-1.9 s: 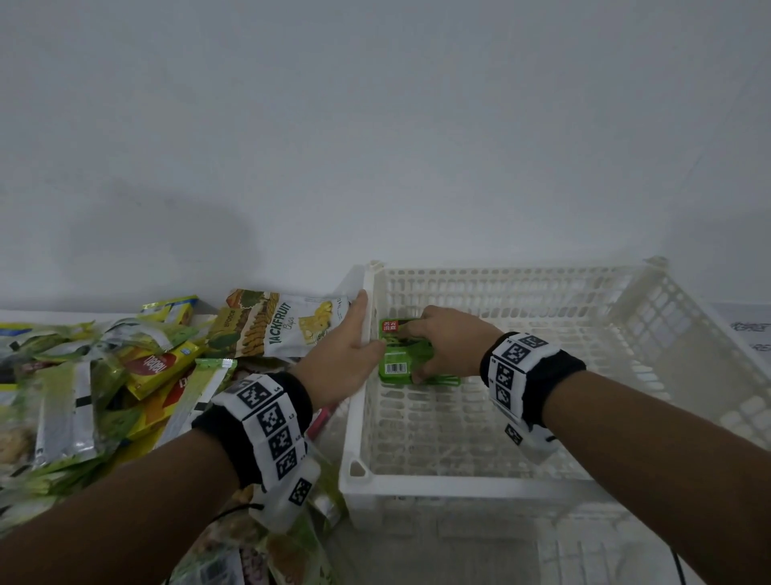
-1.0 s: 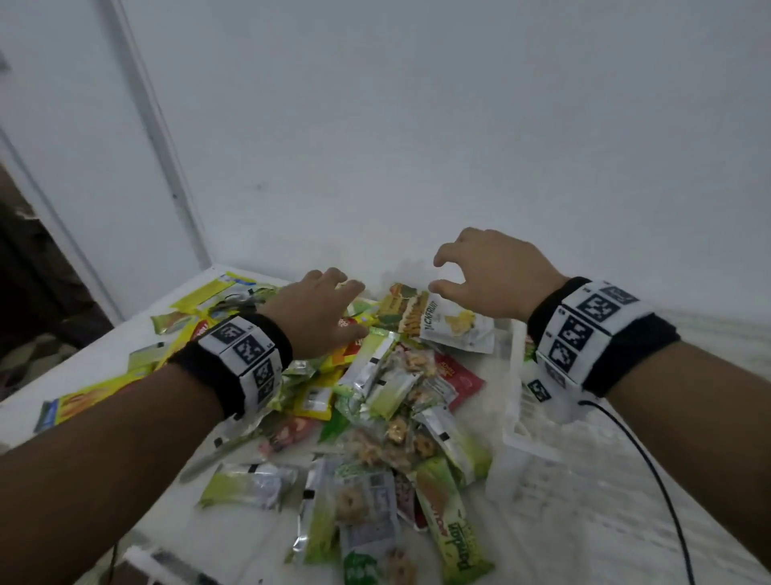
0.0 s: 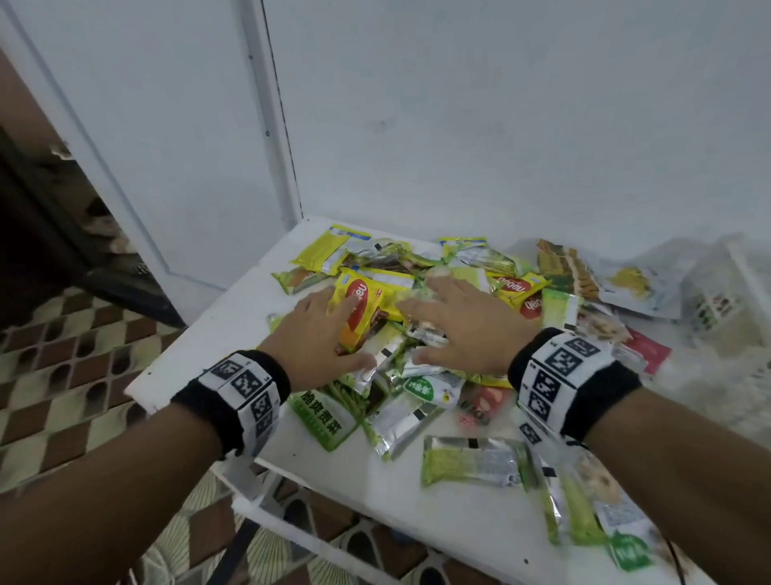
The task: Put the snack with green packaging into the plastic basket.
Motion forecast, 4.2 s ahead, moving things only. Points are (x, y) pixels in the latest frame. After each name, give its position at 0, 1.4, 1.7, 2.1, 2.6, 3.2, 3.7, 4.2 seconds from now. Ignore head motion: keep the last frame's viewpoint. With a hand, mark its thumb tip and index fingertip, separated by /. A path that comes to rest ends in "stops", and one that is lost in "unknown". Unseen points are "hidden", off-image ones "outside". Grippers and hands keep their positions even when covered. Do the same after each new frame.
square green vegetable snack packet: hidden (423, 261) (398, 239) (408, 224) (394, 202) (358, 190) (339, 189) (342, 211)
left hand: (376, 357)/(356, 293) (400, 256)/(405, 258) (392, 207)/(400, 216) (399, 194)/(391, 149) (364, 192)/(362, 193) (330, 181)/(326, 183) (309, 180)/(306, 183) (314, 203)/(313, 201)
right hand: (410, 353)/(396, 299) (416, 275)/(433, 276) (422, 238)/(425, 256) (426, 200)/(431, 206) (424, 205)/(437, 204) (394, 283)/(394, 276) (372, 262)/(362, 256) (391, 265)/(396, 271)

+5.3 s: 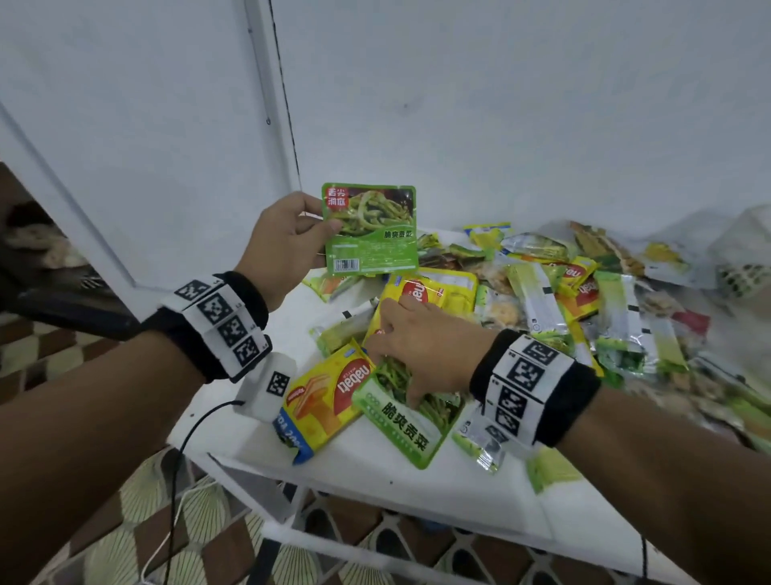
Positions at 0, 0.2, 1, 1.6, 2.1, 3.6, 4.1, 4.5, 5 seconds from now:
square green vegetable snack packet: (370, 229) (370, 212) (396, 211) (557, 225) (748, 222) outside outside outside outside
square green vegetable snack packet: (410, 406) (397, 384) (421, 384) (624, 344) outside outside outside outside outside
left hand: (334, 225)/(325, 223) (335, 206)/(327, 205) (360, 204)/(356, 201) (519, 212)/(514, 207) (708, 208)/(701, 203) outside outside/(758, 177) (765, 172)/(745, 172) outside/(751, 181)
right hand: (405, 406)/(377, 359) (397, 366)/(384, 335) (396, 336)/(429, 335) (660, 322)/(678, 320) outside outside outside outside outside

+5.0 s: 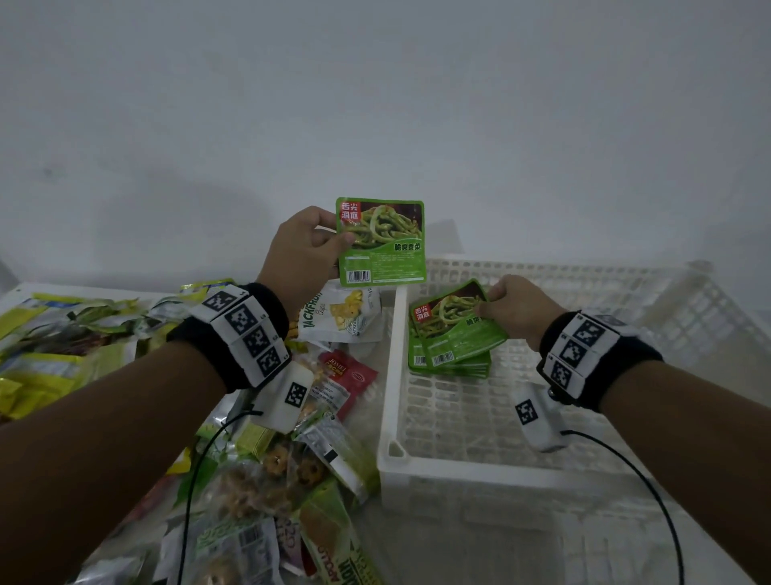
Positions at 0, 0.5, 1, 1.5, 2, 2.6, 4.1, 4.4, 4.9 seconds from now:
square green vegetable snack packet: (381, 241) (382, 246) (386, 248) (423, 254) (476, 277) (451, 334) (448, 344) stops
left hand: (347, 235)/(339, 236) (350, 240)/(344, 241) (354, 242)/(346, 242) (384, 249)/(374, 248) (442, 319)/(404, 271) (415, 318)/(393, 277) (406, 293)/(372, 252) (299, 331)/(280, 286) (150, 379)/(142, 339)
right hand: (473, 310)/(492, 312) (466, 324)/(496, 329) (461, 321)/(492, 322) (465, 241)/(466, 249) (505, 266)/(510, 271) (471, 319)/(492, 325) (429, 296)/(430, 278) (360, 283)/(366, 261) (180, 300)/(205, 265)

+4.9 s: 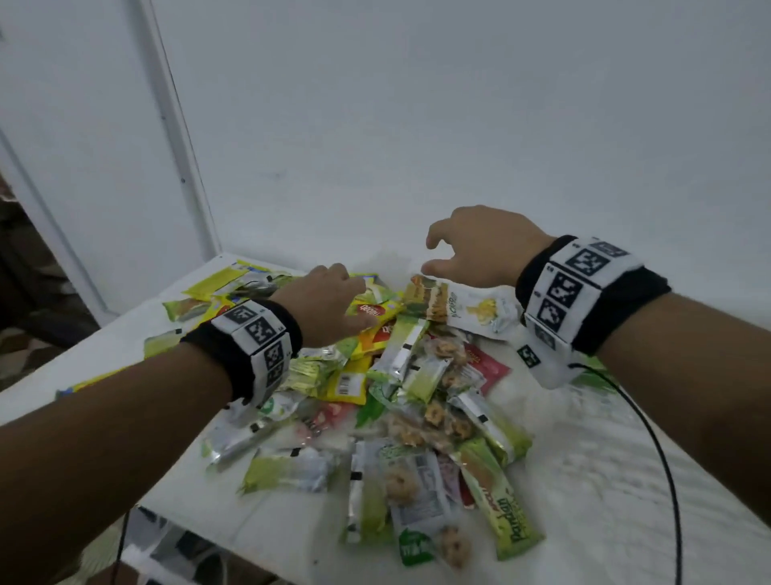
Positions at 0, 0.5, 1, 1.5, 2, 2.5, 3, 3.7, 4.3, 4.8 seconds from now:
green and white seaweed pouch: (417, 504) (417, 504) (417, 504) (419, 506) (424, 501) (433, 463) (376, 370) (340, 344) (328, 339) (290, 326)
left hand: (374, 320)/(359, 293) (368, 446)/(380, 423) (381, 524)/(408, 469) (393, 552)/(399, 541) (396, 512)/(401, 522) (409, 450)/(414, 448) (357, 343)/(357, 350) (317, 319)/(316, 323) (306, 322)/(299, 323) (269, 308)/(259, 298)
right hand: (421, 263)/(429, 245) (400, 386)/(410, 371) (461, 485)/(469, 454) (443, 562)/(438, 502) (450, 527)/(449, 486) (438, 485)/(450, 469) (426, 471)/(440, 438) (403, 406)/(385, 391) (333, 339)/(346, 335) (291, 320)/(308, 323)

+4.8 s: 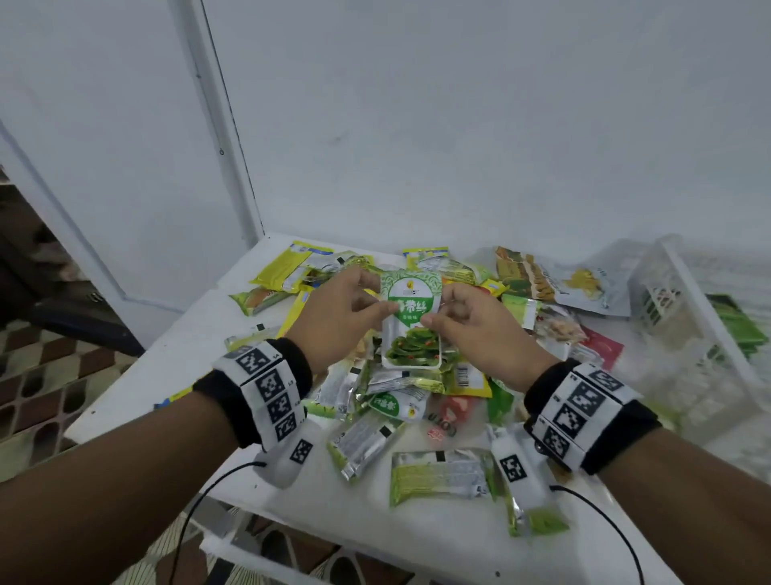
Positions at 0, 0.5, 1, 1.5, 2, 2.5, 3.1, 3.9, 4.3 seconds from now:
green and white seaweed pouch: (411, 320) (413, 277) (427, 272) (455, 280) (487, 286) (463, 264) (419, 242) (445, 253) (485, 261)
left hand: (396, 302)/(379, 290) (311, 284)/(307, 287) (362, 254)/(360, 253) (390, 282)/(392, 273) (421, 305)/(428, 290) (449, 247)/(439, 245) (405, 226)/(398, 226) (432, 237)/(424, 234) (471, 242)/(465, 239)
right hand: (423, 314)/(441, 317) (425, 267)/(435, 268) (439, 266)/(441, 272) (466, 271)/(466, 274) (499, 276)/(499, 278) (489, 268)/(494, 273) (427, 353)/(419, 328) (442, 356)/(436, 347) (541, 348)/(553, 319)

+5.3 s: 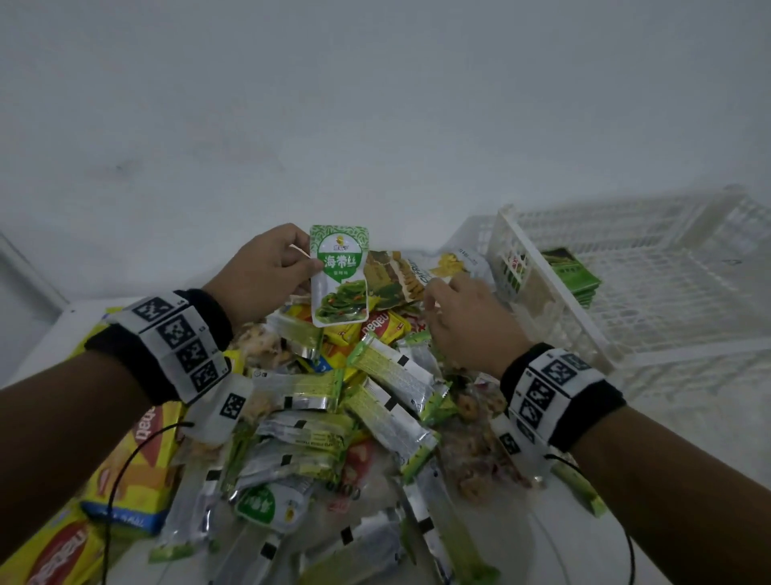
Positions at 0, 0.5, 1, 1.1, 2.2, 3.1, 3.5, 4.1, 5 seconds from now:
green and white seaweed pouch: (339, 275) (291, 260) (209, 237) (193, 237) (112, 269) (18, 285) (54, 295) (115, 319) (469, 266)
green and white seaweed pouch: hidden hidden hidden hidden (164, 329) (120, 344) (189, 344) (251, 338) (550, 253)
left hand: (319, 258)/(309, 260) (267, 245)/(257, 246) (177, 223)/(167, 226) (161, 225)/(150, 226) (75, 261)/(67, 262) outside (8, 289)/outside (77, 305)/(67, 303) (444, 244)/(431, 245)
right hand: (431, 312)/(430, 305) (398, 306)/(357, 295) (351, 267)/(358, 263) (316, 270)/(325, 259) (198, 333)/(185, 316) (133, 320)/(152, 329) (186, 333)/(216, 332) (256, 325)/(264, 320) (568, 249)/(577, 240)

